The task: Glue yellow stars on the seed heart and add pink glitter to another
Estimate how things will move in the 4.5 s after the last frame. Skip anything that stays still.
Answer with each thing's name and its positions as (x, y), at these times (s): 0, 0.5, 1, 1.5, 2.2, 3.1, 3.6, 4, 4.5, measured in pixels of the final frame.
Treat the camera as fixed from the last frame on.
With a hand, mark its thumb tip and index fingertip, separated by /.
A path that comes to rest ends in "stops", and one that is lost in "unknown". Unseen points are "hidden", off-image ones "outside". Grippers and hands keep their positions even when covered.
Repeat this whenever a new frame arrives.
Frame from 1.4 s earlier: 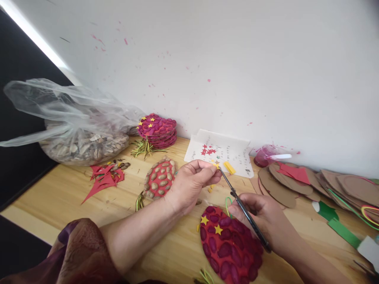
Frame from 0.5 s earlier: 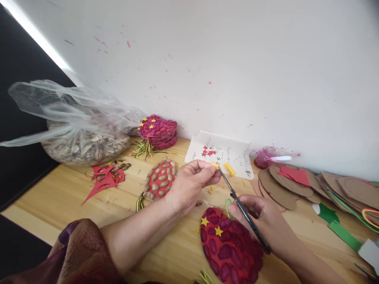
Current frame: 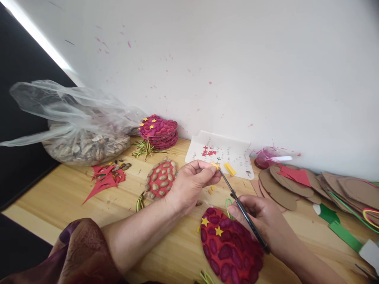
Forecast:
black scissors: (244, 211) (243, 210) (252, 191) (256, 191) (251, 196) (249, 199) (251, 195) stops
small yellow star: (216, 166) (217, 167) (230, 184) (237, 195) (233, 202) (233, 206) (233, 201) (233, 199) (232, 197)
left hand: (222, 166)/(212, 171) (222, 166)/(213, 171) (236, 186)/(226, 188) (240, 196)/(232, 196) (235, 202)/(227, 203) (238, 206)/(229, 206) (235, 201)/(226, 202) (237, 196)/(228, 203) (235, 196)/(227, 198)
right hand: (225, 213)/(244, 222) (224, 210)/(247, 220) (232, 197)/(234, 198) (236, 197)/(241, 203) (234, 206)/(237, 205) (234, 211)/(238, 209) (235, 203)/(235, 203) (235, 205)/(238, 204) (232, 203)/(239, 205)

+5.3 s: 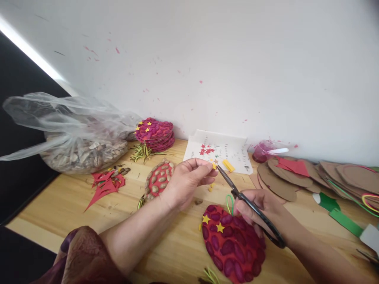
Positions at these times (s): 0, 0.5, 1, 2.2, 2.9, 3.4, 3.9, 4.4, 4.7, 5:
black scissors: (249, 204) (256, 207) (256, 208) (253, 212) (251, 211) (247, 207) (261, 193) (335, 236) (329, 233) (350, 246)
small yellow star: (214, 166) (215, 172) (215, 173) (214, 176) (214, 175) (211, 172) (214, 172) (220, 181) (224, 188) (233, 194)
left hand: (218, 164)/(210, 170) (218, 170)/(211, 173) (216, 171)/(211, 174) (215, 173)/(210, 176) (215, 174)/(210, 176) (212, 171)/(208, 174) (216, 171)/(209, 174) (226, 183)/(213, 181) (232, 191)/(218, 187) (238, 196)/(226, 194)
right hand: (232, 204)/(243, 217) (239, 212)/(252, 222) (240, 216)/(256, 222) (238, 219)/(261, 220) (234, 217)/(259, 220) (231, 211)/(259, 213) (254, 197)/(274, 209) (328, 236)/(345, 257) (329, 235)/(338, 243) (253, 207)/(246, 197)

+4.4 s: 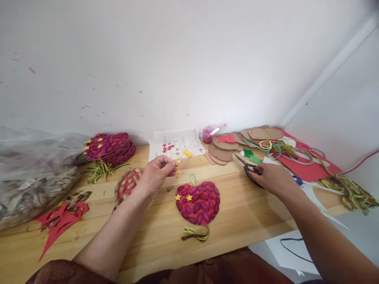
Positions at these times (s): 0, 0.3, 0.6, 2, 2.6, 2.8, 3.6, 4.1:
small yellow star: (177, 163) (180, 166) (186, 167) (189, 166) (193, 176) (195, 177) stops
left hand: (180, 162)/(173, 165) (184, 165)/(177, 168) (187, 165)/(184, 170) (185, 169)/(186, 169) (185, 178)/(190, 175) (187, 178)/(193, 176) (188, 180)/(195, 176) (189, 182)/(195, 178)
right hand: (248, 170)/(257, 177) (248, 170)/(254, 172) (200, 169)/(197, 166) (192, 162)/(189, 168) (193, 172)/(192, 173) (193, 173)/(195, 175) (195, 173)/(196, 177) (196, 175)/(199, 178)

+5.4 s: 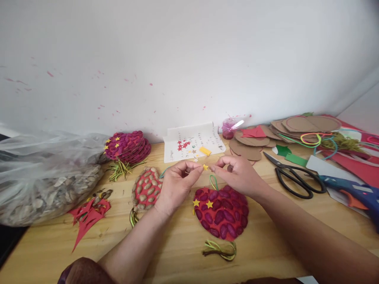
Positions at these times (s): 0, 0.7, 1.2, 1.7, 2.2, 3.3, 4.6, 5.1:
yellow foam scraps: hidden hidden hidden hidden hidden (196, 171) (94, 202) (95, 208)
left hand: (203, 167)/(201, 171) (206, 166)/(202, 174) (200, 165)/(191, 171) (197, 164)/(189, 166) (202, 167)/(204, 169) (195, 173)/(196, 172) (89, 199)/(87, 206) (86, 207)/(88, 211)

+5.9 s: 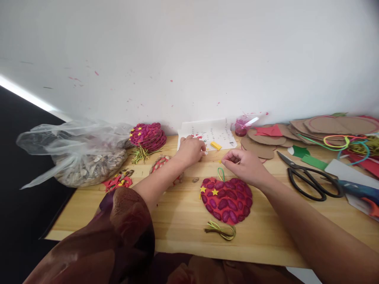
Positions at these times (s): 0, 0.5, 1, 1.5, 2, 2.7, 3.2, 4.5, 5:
left hand: (202, 153)/(203, 152) (198, 154)/(199, 155) (120, 176)/(117, 179) (123, 172)/(123, 175) (202, 152)/(203, 152) (202, 152)/(204, 154) (204, 150)/(207, 150) (205, 152)/(205, 153) (205, 152)/(205, 155)

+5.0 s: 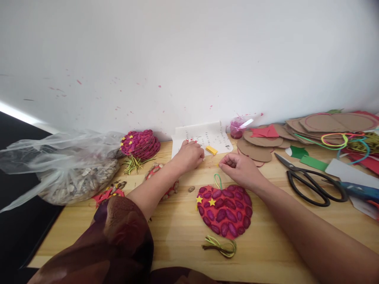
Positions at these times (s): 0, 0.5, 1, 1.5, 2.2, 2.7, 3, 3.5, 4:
left hand: (200, 157)/(201, 160) (196, 153)/(198, 156) (188, 147)/(190, 149) (185, 149)/(192, 149) (191, 145)/(193, 144) (201, 153)/(202, 155) (200, 151)/(201, 155) (151, 164)/(148, 169) (140, 168)/(138, 172)

